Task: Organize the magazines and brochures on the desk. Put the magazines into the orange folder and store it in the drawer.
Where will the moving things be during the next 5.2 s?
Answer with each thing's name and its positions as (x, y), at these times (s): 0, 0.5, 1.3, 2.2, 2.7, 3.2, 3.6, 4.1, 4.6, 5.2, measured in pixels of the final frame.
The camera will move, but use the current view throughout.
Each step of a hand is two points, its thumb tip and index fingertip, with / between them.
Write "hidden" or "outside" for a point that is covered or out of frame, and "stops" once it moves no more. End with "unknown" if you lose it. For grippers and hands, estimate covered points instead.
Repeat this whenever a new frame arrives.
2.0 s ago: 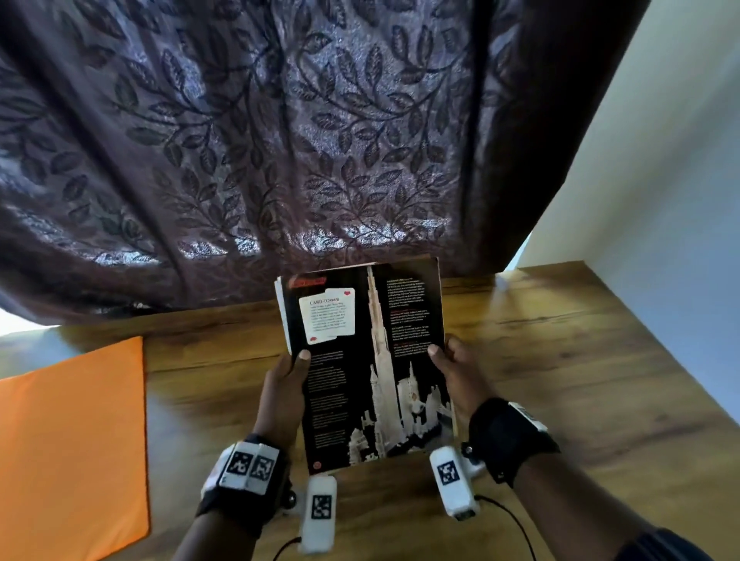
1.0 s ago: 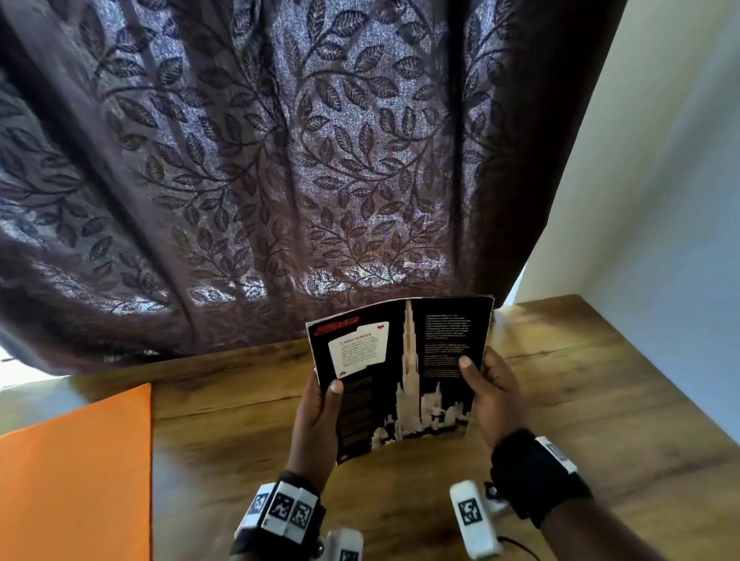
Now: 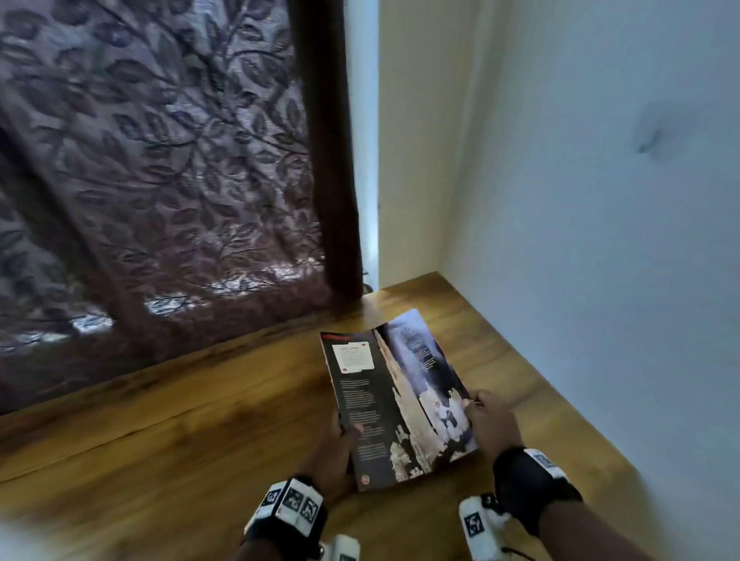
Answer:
stack of magazines with black tower cover: (399, 399) (447, 386) (464, 377) (469, 373) stops
orange mesh zip folder: outside outside outside outside outside outside outside outside (99, 544) (98, 534)
left hand: (361, 426)/(365, 411) (432, 412)/(425, 393) (410, 411)/(390, 410) outside outside outside outside outside outside (54, 474)/(90, 448)
right hand: (467, 408)/(461, 409) (521, 380)/(521, 382) (435, 390)/(444, 374) outside/(99, 522) outside outside outside outside (168, 539)/(167, 524) (108, 453)/(82, 428)

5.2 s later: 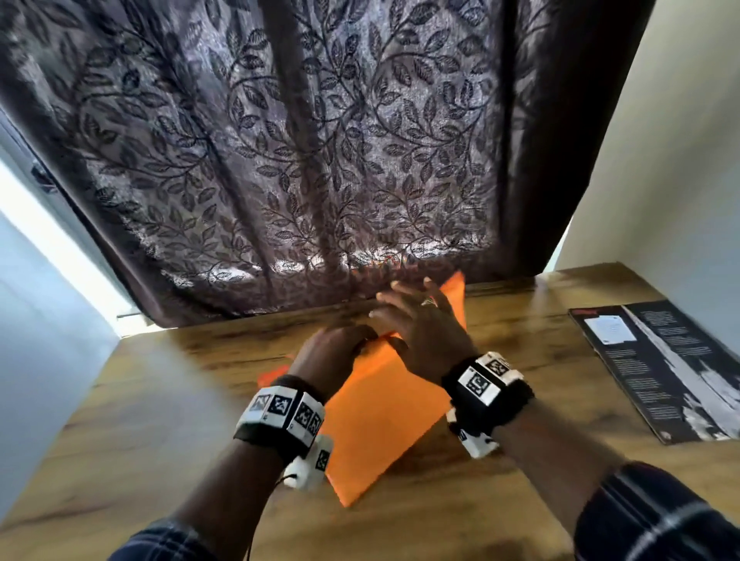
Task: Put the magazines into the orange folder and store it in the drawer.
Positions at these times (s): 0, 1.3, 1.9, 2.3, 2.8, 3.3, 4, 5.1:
orange mesh zip folder: (376, 399) (492, 386) (526, 388) (536, 381) (535, 382) (519, 361) stops
left hand: (357, 347)/(377, 336) (459, 419)/(453, 380) (499, 429)/(476, 378) (501, 432)/(471, 378) (491, 401)/(452, 376) (471, 386)/(437, 358) (600, 329)/(576, 315) (627, 338)/(635, 331)
right hand: (395, 341)/(378, 319) (566, 380)/(569, 358) (571, 370)/(569, 365) (551, 355)/(562, 361) (555, 347)/(541, 352) (609, 352)/(611, 353) (652, 383)/(653, 346) (654, 381)/(657, 345)

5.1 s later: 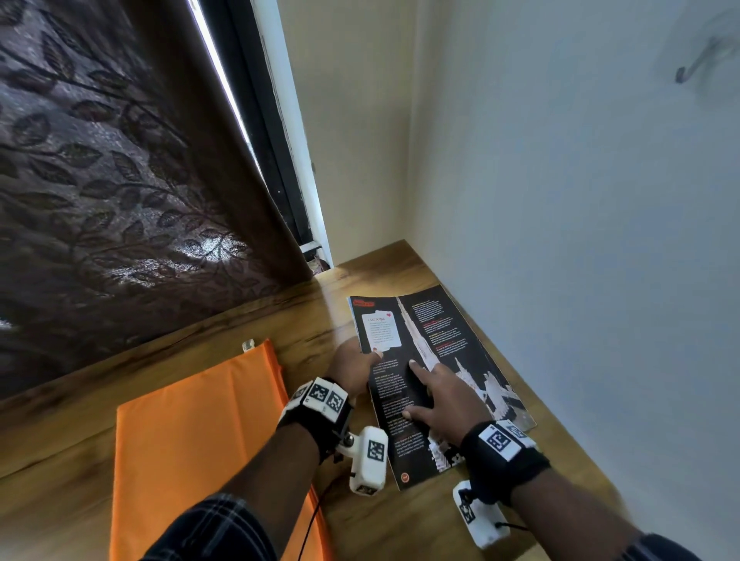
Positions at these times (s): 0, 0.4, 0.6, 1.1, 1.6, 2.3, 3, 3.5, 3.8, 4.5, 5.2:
stack of magazines with black tower cover: (432, 376) (412, 356) (397, 330) (387, 308) (375, 333) (379, 363) (350, 366) (322, 424) (311, 431) (251, 452) (228, 464)
orange mesh zip folder: (199, 457) (199, 457) (199, 457) (199, 457) (199, 457) (186, 519) (185, 519) (155, 526) (155, 524) (191, 495) (209, 482)
left hand: (382, 354)/(389, 344) (359, 345)/(364, 329) (339, 328)/(345, 309) (329, 336)/(321, 305) (318, 359)/(317, 339) (289, 443)/(264, 452) (255, 455)/(248, 456) (237, 450)/(223, 450) (243, 452)/(233, 452) (273, 447)/(267, 435) (282, 445)/(282, 431)
right hand: (403, 405)/(412, 355) (456, 331)/(481, 300) (453, 309)/(450, 310) (446, 319)/(434, 310) (440, 344)/(428, 343) (435, 375)/(427, 373) (407, 377)/(399, 380) (379, 414)/(366, 418) (367, 416)/(356, 421) (318, 419)/(307, 432) (307, 447)/(291, 450)

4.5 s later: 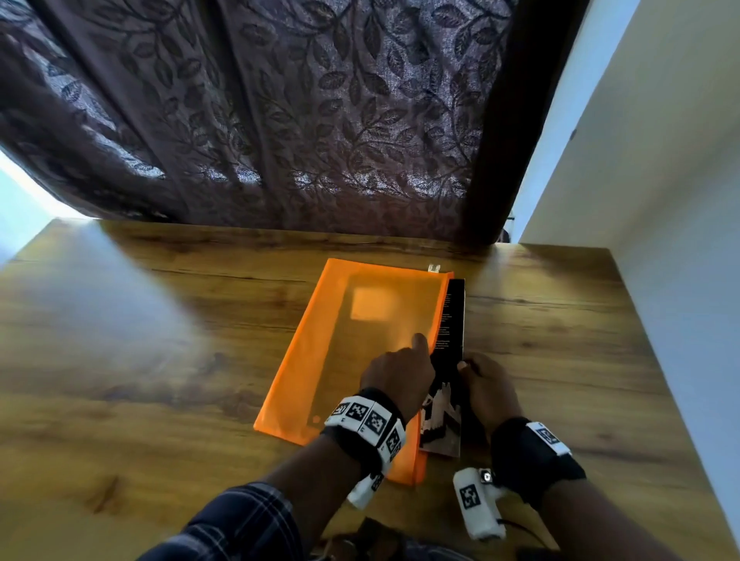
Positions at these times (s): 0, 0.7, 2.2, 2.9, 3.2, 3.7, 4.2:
stack of magazines with black tower cover: (393, 356) (375, 354) (490, 358) (541, 351) (545, 352) (551, 364) (551, 364)
orange mesh zip folder: (361, 356) (371, 356) (491, 370) (544, 361) (547, 361) (552, 372) (552, 372)
left hand: (420, 362)/(418, 350) (431, 365)/(432, 354) (475, 425)/(469, 368) (540, 414)/(527, 365) (535, 413)/(517, 374) (492, 474)/(475, 418) outside/(441, 554)
right hand: (459, 364)/(445, 369) (440, 380)/(428, 374) (528, 421)/(543, 393) (563, 417)/(584, 391) (570, 404)/(580, 389) (514, 463)/(531, 429) outside

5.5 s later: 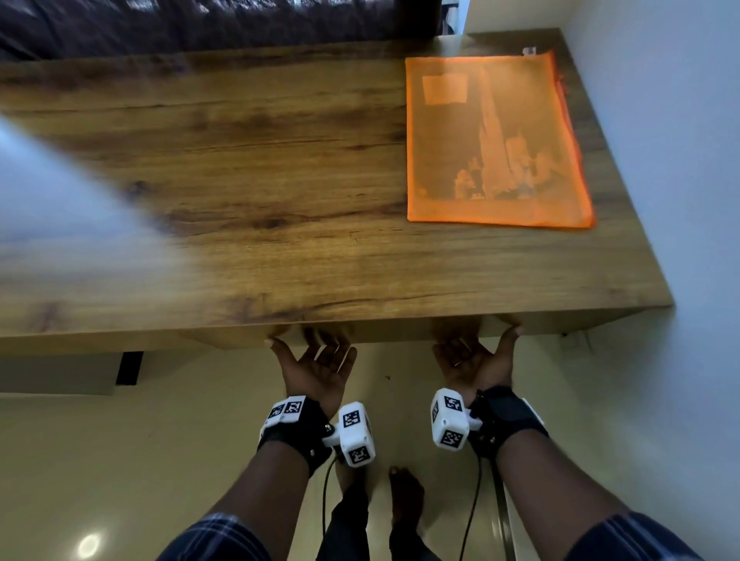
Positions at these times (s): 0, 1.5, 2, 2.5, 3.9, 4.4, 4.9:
stack of magazines with black tower cover: (493, 133) (493, 133) (493, 133) (493, 133) (481, 272) (488, 317) (485, 349)
orange mesh zip folder: (495, 140) (495, 140) (495, 140) (495, 140) (480, 267) (487, 302) (482, 323)
wooden desk drawer: (416, 330) (416, 434) (412, 426) stops
left hand: (270, 338)/(320, 334) outside (367, 517)/(401, 502) (399, 244)/(396, 250) (422, 350)/(413, 329) (369, 294)/(334, 253) (350, 288)/(348, 298)
right hand: (519, 325)/(462, 329) outside (615, 485)/(568, 479) (587, 233)/(589, 237) (536, 349)/(538, 337) (589, 394)/(587, 378) (588, 403)/(586, 394)

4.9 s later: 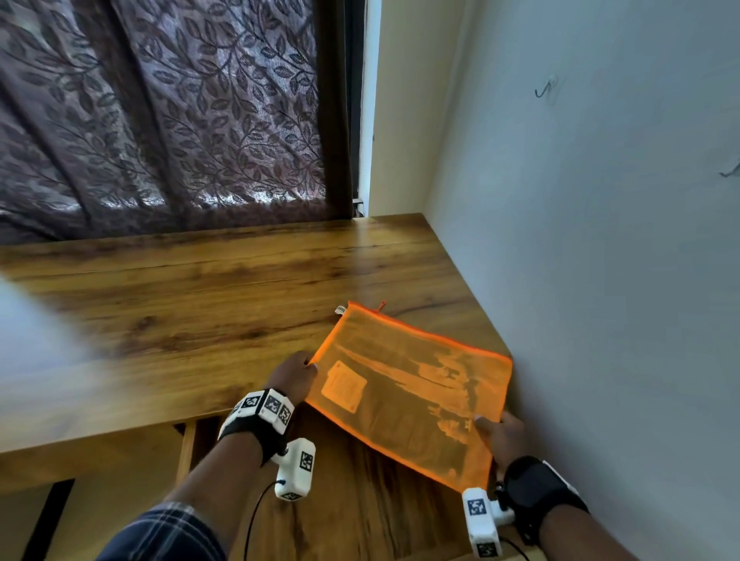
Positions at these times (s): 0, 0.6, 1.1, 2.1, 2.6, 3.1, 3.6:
stack of magazines with black tower cover: (405, 391) (361, 543) (351, 504) (337, 478) (337, 478) hidden hidden
orange mesh zip folder: (410, 392) (376, 509) (367, 475) (353, 444) (353, 444) (353, 444) hidden
wooden desk drawer: (358, 492) (358, 492) (358, 492) (368, 484) (364, 466) (356, 421) (357, 397)
left hand: (315, 367)/(314, 374) outside/(274, 557) (259, 539)/(262, 532) outside outside/(344, 522) (316, 448)/(321, 382) (295, 395)/(327, 350)
right hand: (474, 419)/(473, 415) (455, 497)/(457, 494) (458, 479)/(439, 470) outside (396, 557)/(373, 504) (372, 440)/(354, 378) (363, 384)/(339, 347)

